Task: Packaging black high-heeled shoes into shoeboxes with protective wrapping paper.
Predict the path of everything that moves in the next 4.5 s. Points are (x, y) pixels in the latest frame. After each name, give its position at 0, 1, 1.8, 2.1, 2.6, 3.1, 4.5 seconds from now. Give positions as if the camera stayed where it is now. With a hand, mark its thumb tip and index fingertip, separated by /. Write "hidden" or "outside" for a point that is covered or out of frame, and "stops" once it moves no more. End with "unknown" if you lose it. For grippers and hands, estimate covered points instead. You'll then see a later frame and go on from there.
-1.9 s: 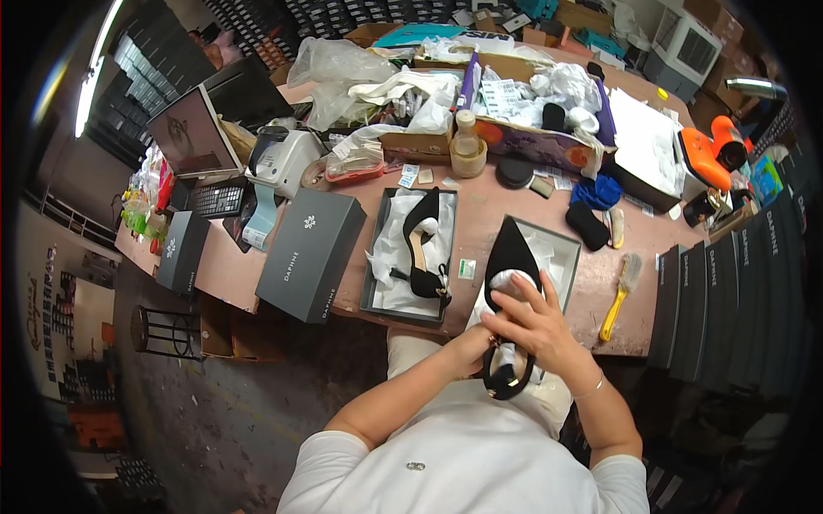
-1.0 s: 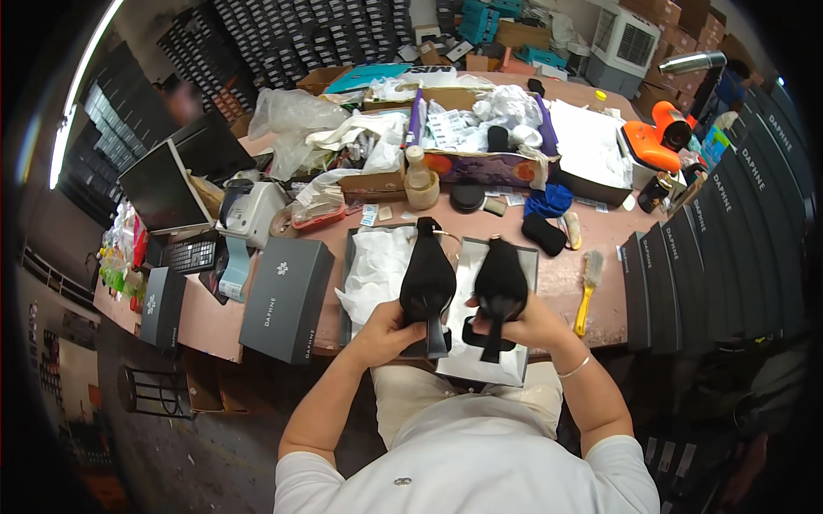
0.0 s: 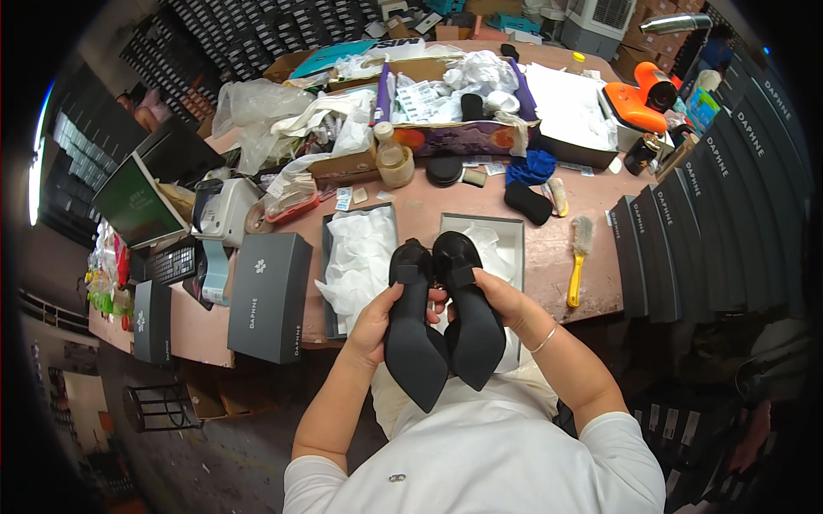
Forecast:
black high-heeled shoe: (468, 308) (508, 290) (397, 322) (474, 292) (585, 306) (592, 309) hidden
black high-heeled shoe: (413, 324) (411, 277) stops
white translucent shoe bag: (491, 254) (491, 254) (491, 254) (491, 254) (487, 303) (539, 164) (545, 281)
left hand: (397, 281)/(436, 291) (487, 346)/(488, 320) (342, 296)/(386, 285) (450, 293)/(439, 252) (494, 225)/(495, 223) (505, 176)/(506, 175) (544, 421)/(574, 409)
right hand: (461, 266)/(434, 288) (529, 257)/(480, 258) (488, 328)/(480, 282) (486, 380)/(478, 309) (592, 358)/(571, 311) (638, 372)/(574, 317) (508, 296)/(495, 278)

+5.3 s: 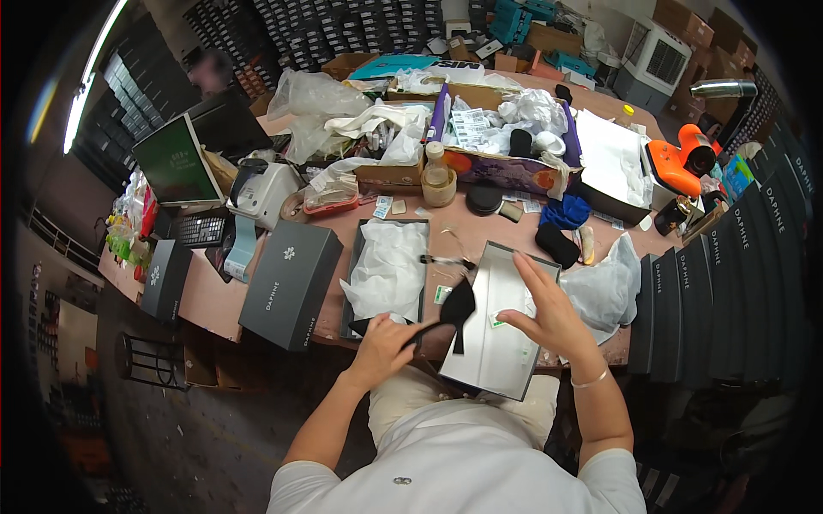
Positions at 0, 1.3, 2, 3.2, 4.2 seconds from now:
black high-heeled shoe: (440, 319) (471, 334) (496, 356) hidden hidden
white translucent shoe bag: (385, 271) (439, 264) (458, 286) (393, 309) (523, 312)
white divider paper sheet: (495, 321) (495, 321) (495, 321) (495, 321) (485, 252)
left hand: (413, 347)/(420, 325) (413, 299)/(422, 294) (461, 367)/(484, 338) (372, 327)/(393, 315) (459, 248)/(449, 249)
right hand: (498, 319)/(519, 260) (488, 340)/(462, 310) (517, 330)/(479, 318) (412, 367)/(402, 333) (523, 339)/(522, 324)

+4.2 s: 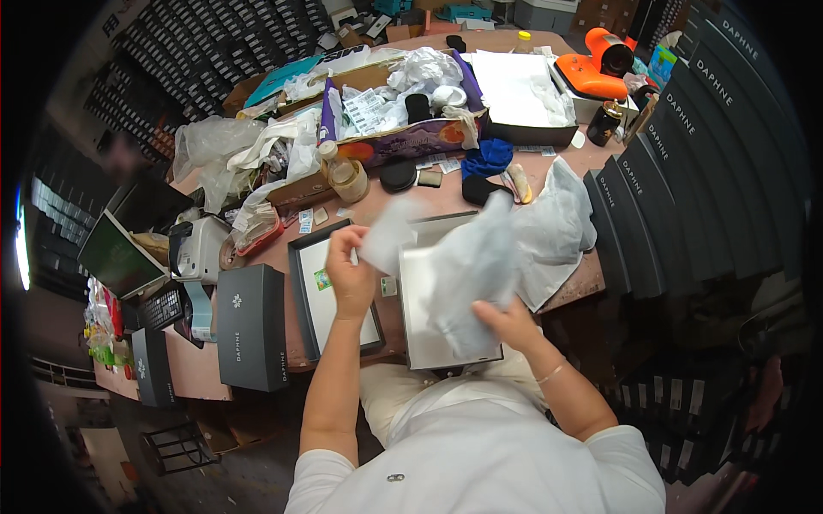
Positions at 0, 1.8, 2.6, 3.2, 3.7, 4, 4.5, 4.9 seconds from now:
white translucent shoe bag: (557, 231) (470, 274) (442, 294) hidden hidden hidden hidden hidden
white translucent shoe bag: (472, 276) (429, 341) hidden hidden hidden hidden hidden hidden
gray shoebox base: (447, 293) (447, 293) (447, 293) (442, 307) (504, 178) hidden hidden hidden
gray DAPHNE shoebox lid: (332, 293) (332, 293) (307, 272) (439, 303) (584, 212) hidden hidden hidden
white divider paper sheet: (392, 238) (406, 344) hidden hidden hidden hidden hidden hidden
left hand: (375, 241)/(364, 246) (425, 281)/(393, 240) (356, 327)/(361, 317) (406, 325)/(411, 320) (369, 230)/(415, 202) unknown
right hand: (477, 305)/(474, 289) (526, 333)/(507, 286) (495, 298)/(505, 255) (481, 305)/(483, 296) (507, 326)/(492, 275) unknown

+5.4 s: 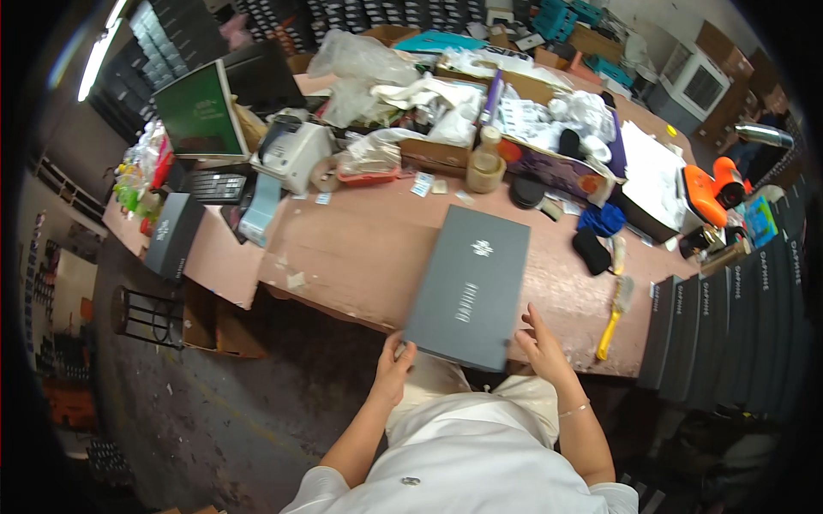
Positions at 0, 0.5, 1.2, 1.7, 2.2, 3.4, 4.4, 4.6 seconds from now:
gray shoebox base: (465, 298) (537, 312) (534, 304) stops
gray DAPHNE shoebox lid: (468, 285) (538, 296) (426, 264) stops
black high-heeled shoe: hidden hidden (519, 292) (495, 311) (483, 292) (545, 290) (469, 341) (460, 318)
white translucent shoe bag: hidden hidden (511, 305) (492, 320) (468, 302) (459, 259) (459, 250) (459, 250)
white crumpled paper stuffing: hidden hidden hidden hidden hidden (531, 270) (463, 318) (471, 315)
left hand: (405, 337)/(391, 323) (482, 304)/(488, 308) (489, 317)/(485, 286) (473, 280)/(477, 272) (398, 274)/(426, 265) (451, 316)/(450, 276) (440, 311)/(472, 313) (432, 293)/(459, 297)
right hand: (514, 337)/(533, 304) (589, 321)/(571, 324) (492, 335)/(509, 312) (517, 353)/(516, 338) (498, 372)/(500, 359) (535, 354)/(569, 326) (469, 336)/(479, 331) (535, 326)/(540, 307)

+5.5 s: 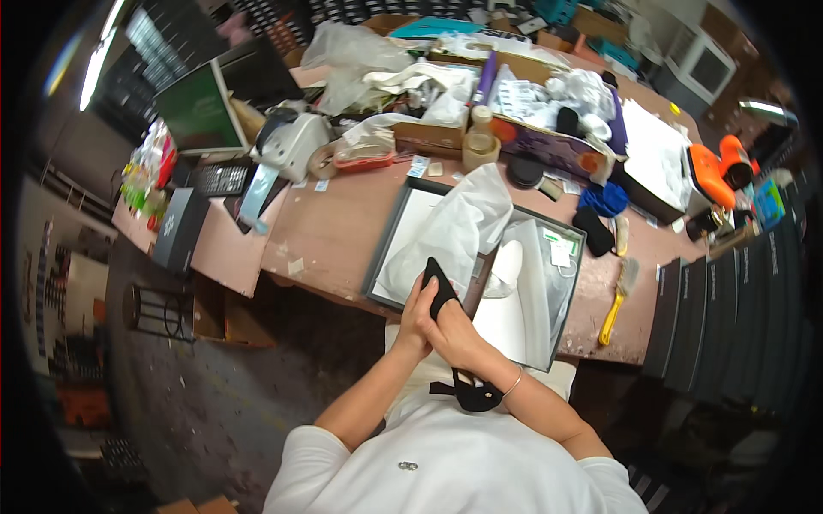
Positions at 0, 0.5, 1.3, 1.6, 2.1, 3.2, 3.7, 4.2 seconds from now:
black high-heeled shoe: (450, 337) (450, 352) (457, 337) (443, 327) (453, 326) (412, 259) stops
white translucent shoe bag: (543, 289) (543, 289) (543, 289) (543, 289) (543, 289) (522, 269) (534, 287) (590, 281)
white crumpled paper stuffing: (496, 285) (496, 285) (496, 285) (500, 287) (451, 302) hidden hidden (413, 240)
white toe insert: (508, 261) (508, 261) (455, 322) (441, 305) hidden hidden hidden hidden
white divider paper sheet: (525, 283) (525, 283) (525, 283) (525, 283) (525, 283) hidden hidden (512, 252)
left hand: (430, 277)/(439, 271) (441, 293)/(460, 288) (449, 325)/(459, 316) (446, 313)/(463, 319) (429, 304)/(466, 309) (513, 306)/(520, 295) (509, 294)/(517, 265) (513, 312)/(519, 299)
right hand: (416, 320)/(425, 300) (461, 360)/(455, 350) (470, 327)/(478, 319) (494, 294)/(505, 266) (453, 323)/(454, 290) (545, 284)/(548, 245) (559, 282)/(555, 248) (595, 308)/(621, 261)

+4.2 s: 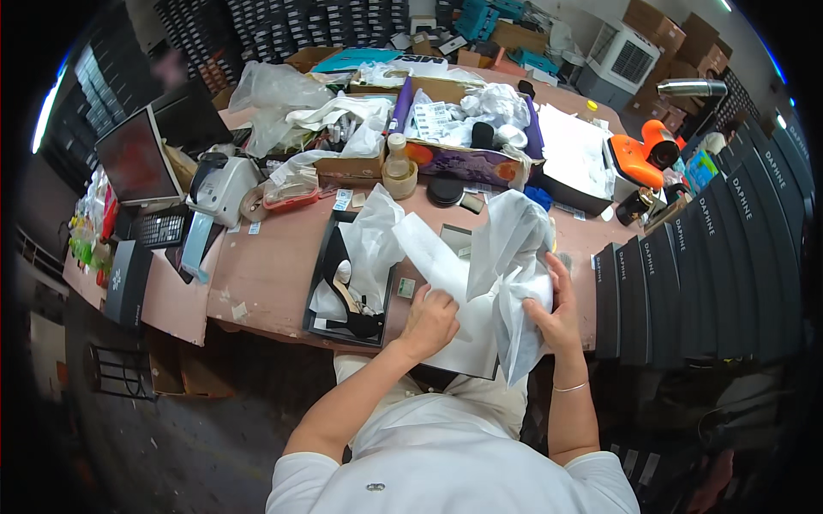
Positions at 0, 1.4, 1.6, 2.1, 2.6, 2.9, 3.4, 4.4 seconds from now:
black high-heeled shoe: (518, 270) (418, 288) (469, 319) (515, 289) (557, 266) (442, 291) (414, 314) (420, 310)
white translucent shoe bag: (514, 280) (425, 309) (486, 326) (531, 280) (486, 292) (494, 289) stops
white crumpled paper stuffing: hidden hidden hidden hidden (547, 248) (442, 277) (466, 280) (469, 289)
white toe insert: hidden hidden hidden hidden hidden hidden (409, 294) (446, 318)
white divider paper sheet: (435, 267) (480, 260) (480, 260) (480, 260) (480, 260) hidden hidden hidden
left hand: (450, 324)/(454, 311) (391, 333)/(397, 318) (408, 350)/(413, 328) (416, 288)/(416, 262) (454, 346)/(469, 311) (416, 281)/(451, 286) (390, 298)/(426, 304) (383, 294)/(420, 293)
right hand: (526, 304)/(545, 256) (486, 330)/(492, 292) (502, 332)/(493, 289) (573, 292)/(565, 291) (590, 288)/(585, 292) (471, 364)/(470, 335) (464, 308)/(461, 280) (443, 322)/(449, 298)

